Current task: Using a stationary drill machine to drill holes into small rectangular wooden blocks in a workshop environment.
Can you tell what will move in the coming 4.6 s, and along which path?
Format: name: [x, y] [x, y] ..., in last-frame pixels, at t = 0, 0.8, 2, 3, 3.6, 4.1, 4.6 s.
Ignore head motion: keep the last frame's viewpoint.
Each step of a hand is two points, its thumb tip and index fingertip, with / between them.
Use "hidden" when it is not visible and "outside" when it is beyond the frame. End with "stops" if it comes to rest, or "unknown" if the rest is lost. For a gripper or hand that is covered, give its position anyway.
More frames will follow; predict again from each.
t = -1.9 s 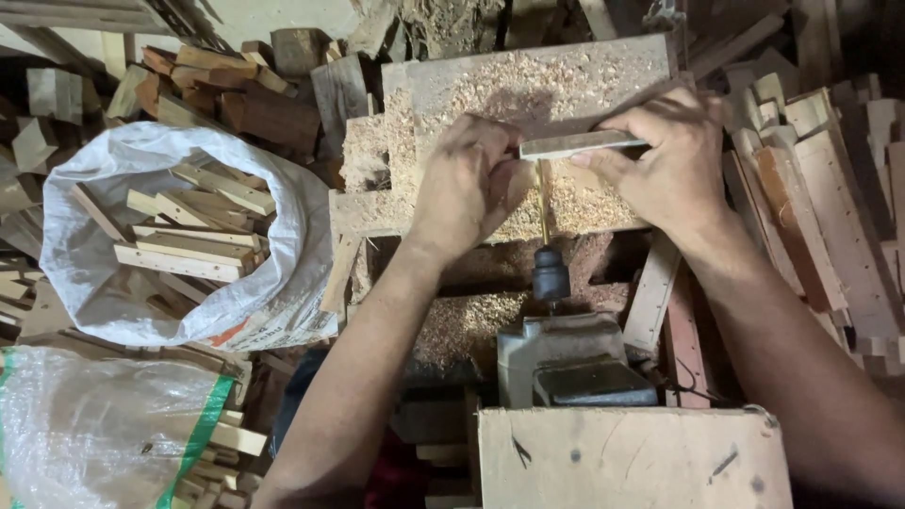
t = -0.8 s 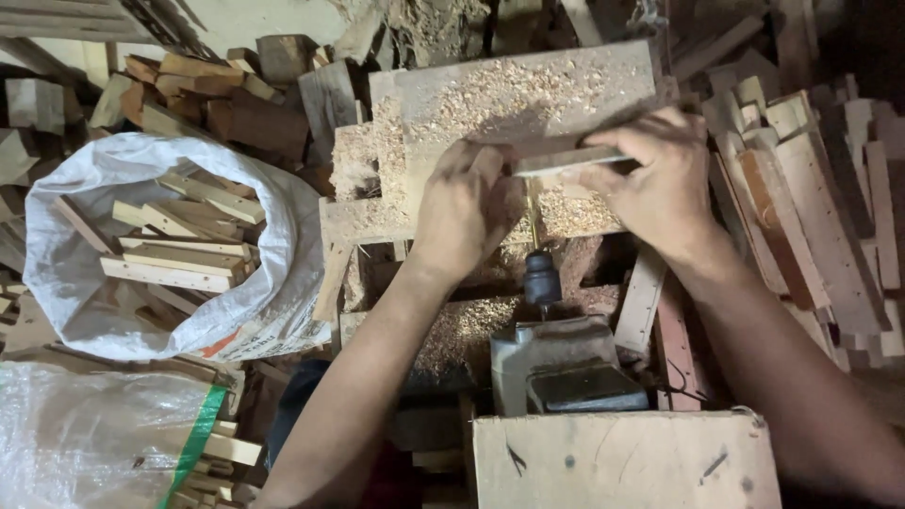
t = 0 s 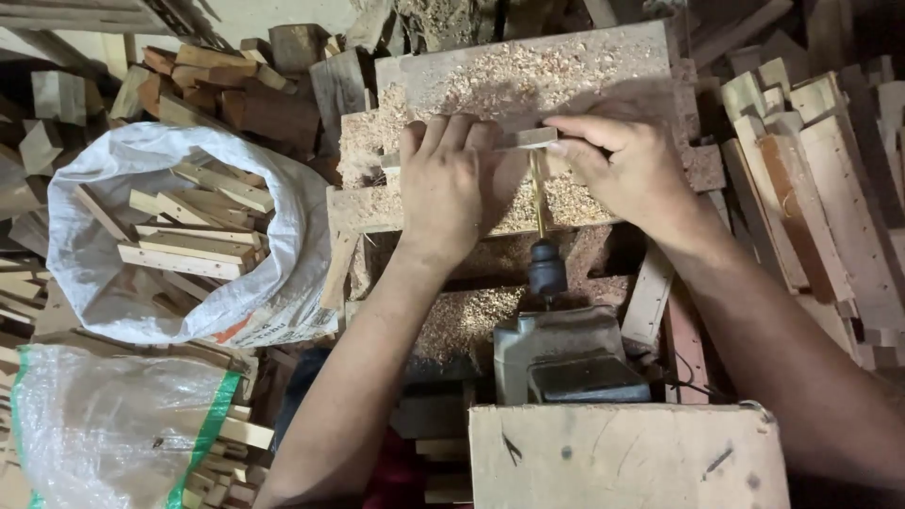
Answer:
whitish wooden slat: [471, 148] [466, 158] [180, 147] [215, 233] stops
pale yellow wooden slat: hidden hidden hidden hidden outside [595, 142] [570, 144]
left hand: [503, 152]/[494, 141] [489, 163]/[490, 137] [204, 169]/[206, 179] [445, 168]/[434, 139] [444, 168]/[434, 143] [470, 166]/[471, 107] [515, 164]/[506, 145]
right hand: [556, 156]/[553, 133] [557, 152]/[549, 132] [589, 117]/[587, 97] outside outside [649, 145]/[627, 136] [583, 157]/[613, 124]

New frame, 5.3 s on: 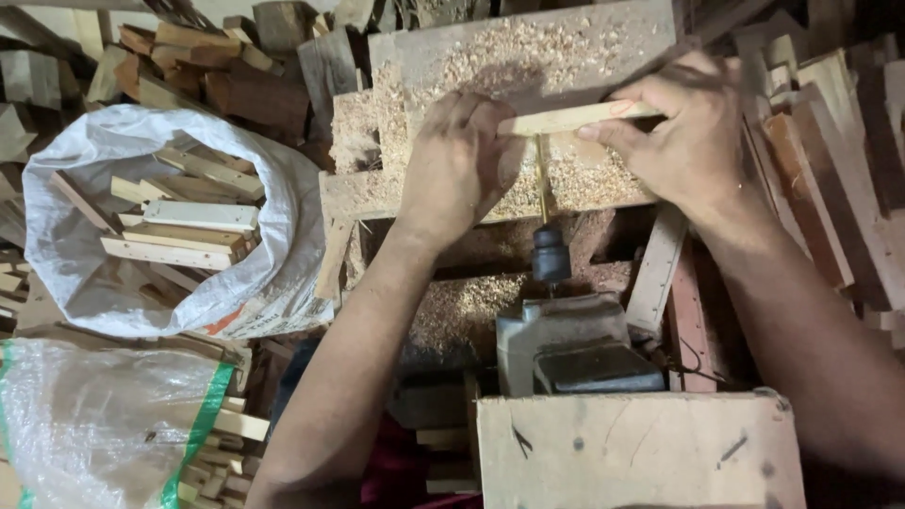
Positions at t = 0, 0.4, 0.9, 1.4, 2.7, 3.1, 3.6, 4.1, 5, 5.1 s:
pale yellow wooden slat: [577, 117] [575, 122] [581, 134] [478, 122] [473, 131] [474, 132] [474, 160] [149, 133] hidden hidden
left hand: [508, 147]/[513, 117] [488, 177]/[507, 119] [498, 161]/[514, 140] [477, 135]/[477, 120] [481, 152]/[492, 120] [485, 163]/[496, 122] [498, 164]/[490, 157] [200, 154]/[190, 140] [463, 158]/[451, 133] [462, 156]/[452, 132]
right hand: [588, 121]/[619, 97] [587, 127]/[620, 98] [593, 139]/[619, 119] [588, 115]/[588, 83] [577, 124]/[570, 103] [579, 127]/[572, 105] [585, 149]/[577, 132] [634, 81]/[629, 82] [866, 111]/[882, 82] outside

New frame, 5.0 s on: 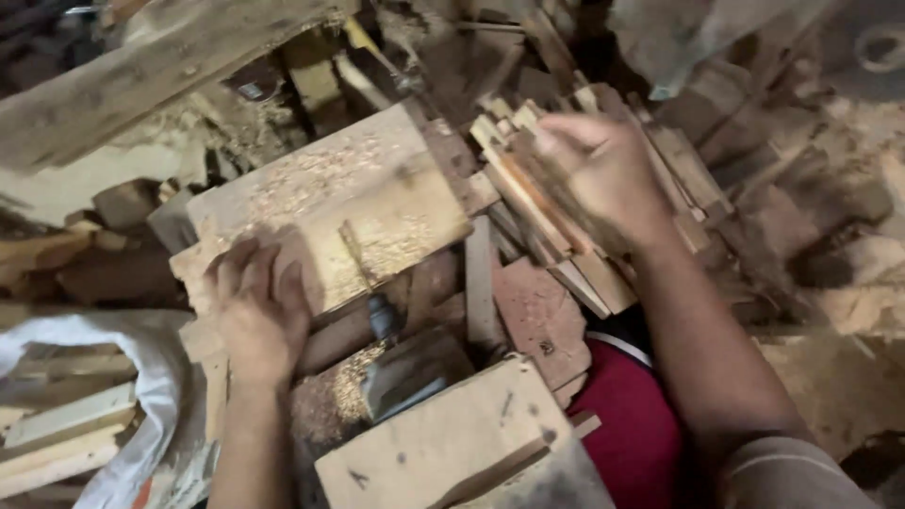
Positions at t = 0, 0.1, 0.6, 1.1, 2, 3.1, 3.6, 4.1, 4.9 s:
brown-edged wooden slat: hidden hidden [647, 147] [382, 193] [380, 205] [376, 204] [385, 210] [379, 216] [300, 237]
left hand: [295, 265]/[276, 250] [294, 264]/[278, 248] [290, 263]/[276, 248] [299, 250]/[266, 213] [336, 239]/[329, 227] [328, 252]/[323, 225] [344, 273]/[330, 229] [337, 252]/[334, 236] [320, 233]/[303, 224]
right hand: [539, 137]/[539, 117] [610, 108]/[614, 93] [679, 160]/[669, 162] [412, 183]/[398, 172] [385, 209]/[394, 181] [384, 208]/[395, 183] [387, 216]/[400, 185] [382, 219]/[396, 194] [368, 216]/[356, 200]

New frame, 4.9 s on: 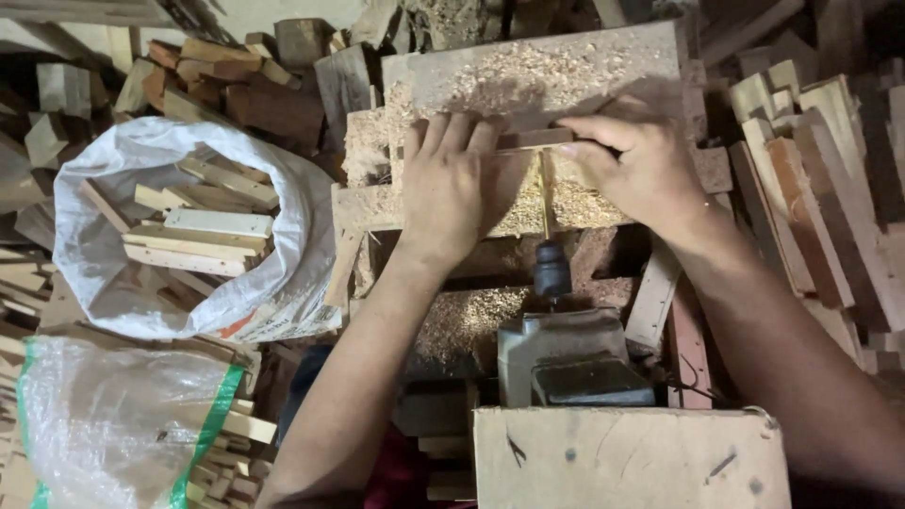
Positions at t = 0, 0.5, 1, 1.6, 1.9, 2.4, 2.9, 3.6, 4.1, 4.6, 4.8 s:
brown-edged wooden slat: [488, 143] [475, 153] [472, 152] [471, 156] [471, 160] [480, 143] [192, 140] hidden hidden hidden hidden
yellow slat with dark edge: hidden hidden hidden hidden hidden hidden hidden outside outside [654, 140] [578, 155]
left hand: [515, 147]/[500, 129] [518, 172]/[512, 130] [527, 156]/[513, 137] [510, 164]/[509, 140] [509, 172]/[510, 141] [524, 160]/[501, 139] [220, 161]/[205, 138] [436, 170]/[420, 139] [431, 163]/[423, 136] [486, 148]/[488, 118] [503, 152]/[503, 131]
right hand: [567, 148]/[563, 124] [563, 150]/[554, 129] [562, 147]/[553, 129] [561, 152]/[555, 133] [562, 152]/[558, 136] [578, 139]/[589, 99] [621, 116]/[628, 88] [775, 157]/[782, 135] outside [694, 155]/[702, 136] [591, 172]/[615, 106]

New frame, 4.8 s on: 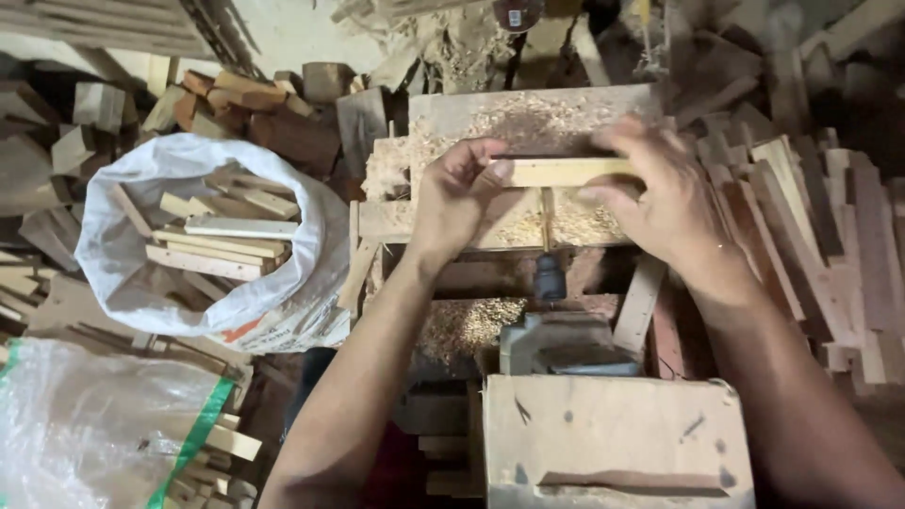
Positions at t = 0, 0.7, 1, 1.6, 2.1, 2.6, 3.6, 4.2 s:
yellow slat with dark edge: [573, 170] [581, 165] [580, 170] [581, 170] [580, 185] [520, 164] [482, 181] [479, 186]
left hand: [509, 171]/[509, 154] [523, 178]/[523, 185] [515, 187]/[522, 178] [512, 202]/[524, 172] [508, 198]/[520, 191] [500, 189]/[498, 147] [533, 187]/[508, 168] [524, 207]/[507, 169]
right hand: [581, 194]/[601, 139] [574, 174]/[601, 152] [574, 176]/[603, 153] [570, 179]/[604, 159] [569, 190]/[602, 171] [584, 177]/[576, 149] [566, 182]/[562, 161] [564, 180]/[561, 165]

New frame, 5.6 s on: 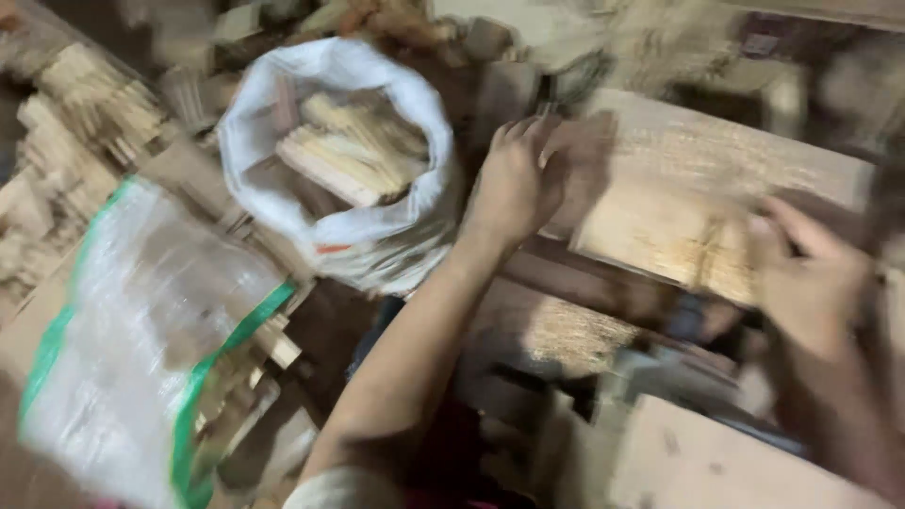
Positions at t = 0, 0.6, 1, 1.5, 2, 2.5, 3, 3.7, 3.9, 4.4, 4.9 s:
pinkish wooden slat: hidden outside outside outside [757, 218] [751, 223] [751, 225] [749, 230] [749, 233] [751, 231] [746, 203]
left hand: [559, 163]/[562, 129] [651, 205]/[656, 179] [648, 204]/[654, 176] [638, 204]/[655, 175] [680, 209]/[704, 190] [681, 228]/[702, 190] [664, 230]/[702, 198] [669, 232]/[695, 206] [670, 236]/[699, 205] [676, 238]/[701, 209] [638, 201]/[673, 172]
right hand: [762, 222]/[768, 200] outside outside outside [739, 252]/[797, 207] [750, 230]/[797, 221] [746, 233]/[792, 226] [741, 240]/[793, 232] [740, 242]/[793, 233] [752, 241]/[795, 232] [791, 225]/[838, 196]

